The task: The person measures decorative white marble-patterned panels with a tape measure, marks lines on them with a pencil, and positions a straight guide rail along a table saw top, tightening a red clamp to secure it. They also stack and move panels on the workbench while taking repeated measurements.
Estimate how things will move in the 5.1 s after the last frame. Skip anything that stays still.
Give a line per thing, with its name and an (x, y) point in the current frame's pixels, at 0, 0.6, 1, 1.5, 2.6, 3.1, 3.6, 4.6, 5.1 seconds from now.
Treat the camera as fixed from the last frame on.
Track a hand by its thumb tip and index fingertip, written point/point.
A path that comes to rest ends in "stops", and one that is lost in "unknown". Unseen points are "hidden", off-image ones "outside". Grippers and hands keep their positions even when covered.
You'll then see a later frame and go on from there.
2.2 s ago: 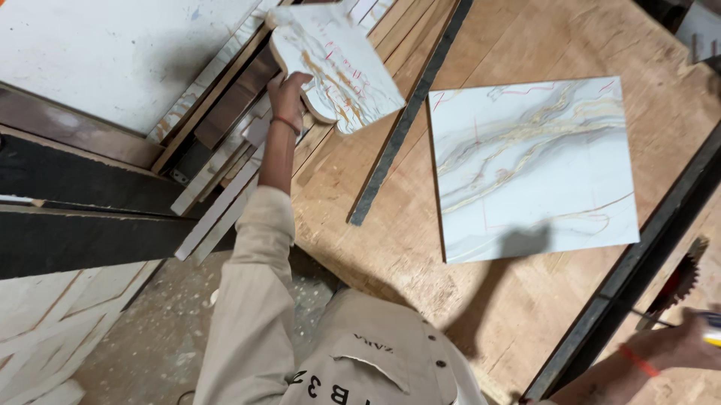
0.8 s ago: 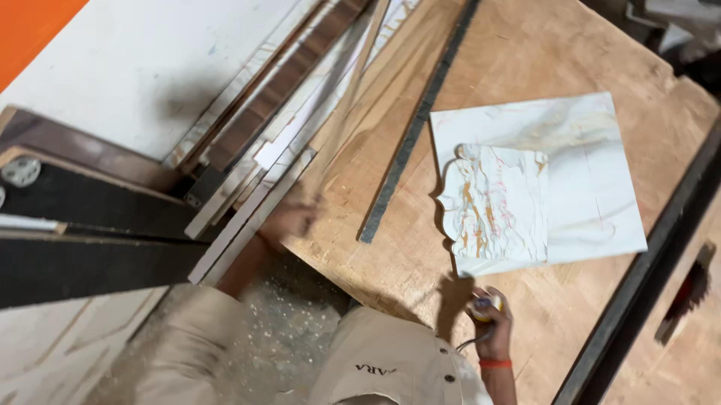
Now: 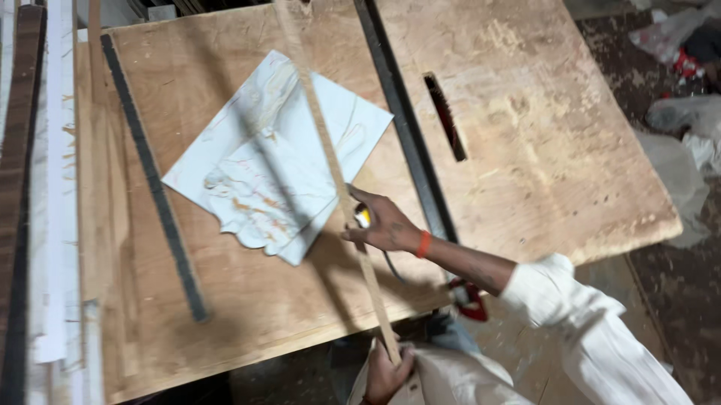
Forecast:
yellow and white tape measure: (362, 215) (486, 209) (429, 207) (523, 241) (440, 211) (399, 188) (351, 201) (324, 131) (449, 180)
long thin wooden strip: (335, 169) (454, 179) (407, 181) (453, 173) stops
left hand: (409, 346)/(393, 333) (510, 341)/(480, 321) (459, 322)/(448, 325) (526, 256)/(514, 244) (392, 188)/(385, 183) (400, 186)/(386, 181) (349, 196)/(349, 195) (317, 129)/(322, 124) (440, 168)/(440, 167)
right hand: (344, 236)/(348, 183) (469, 221)/(470, 184) (419, 219)/(420, 212) (524, 251)/(518, 227) (430, 193)/(420, 201) (402, 176)/(391, 183) (386, 192)/(389, 192) (367, 164)/(375, 166) (471, 138)/(462, 131)

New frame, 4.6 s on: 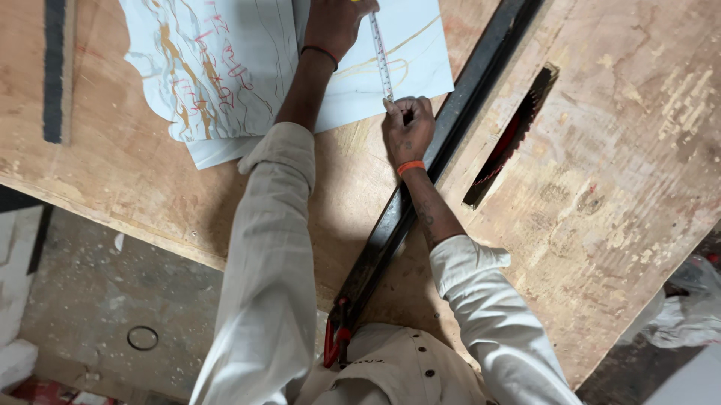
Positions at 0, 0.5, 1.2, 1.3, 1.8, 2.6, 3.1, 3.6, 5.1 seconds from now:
yellow and white tape measure: (371, 13) (445, 197) (462, 168) (457, 167) (461, 169) (459, 168) (458, 168) (459, 169) (294, 290)
left hand: (366, 2)/outside (449, 179)/(452, 176) (434, 140)/(433, 140) (433, 143)/(435, 144) (429, 156)/(431, 155) (429, 155)/(430, 156) (429, 156)/(430, 156) (429, 157)/(432, 158) (250, 253)/(242, 236)
right hand: (385, 102)/(392, 112) (502, 197)/(504, 176) (534, 208)/(545, 211) (531, 207)/(542, 210) (534, 205)/(552, 210) (537, 203)/(555, 212) (537, 206)/(554, 214) (539, 205)/(554, 215) (298, 297)/(294, 278)

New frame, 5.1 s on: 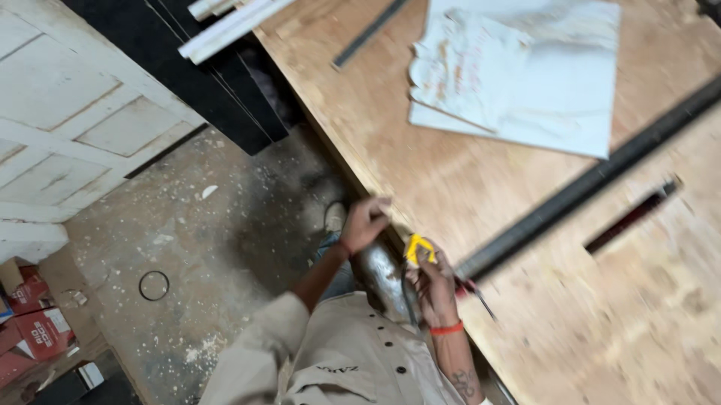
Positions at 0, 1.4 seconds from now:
yellow and white tape measure: (420, 250) (488, 274)
left hand: (385, 215)/(385, 200) (429, 257)/(423, 235)
right hand: (425, 255)/(422, 243) (497, 251)/(510, 248)

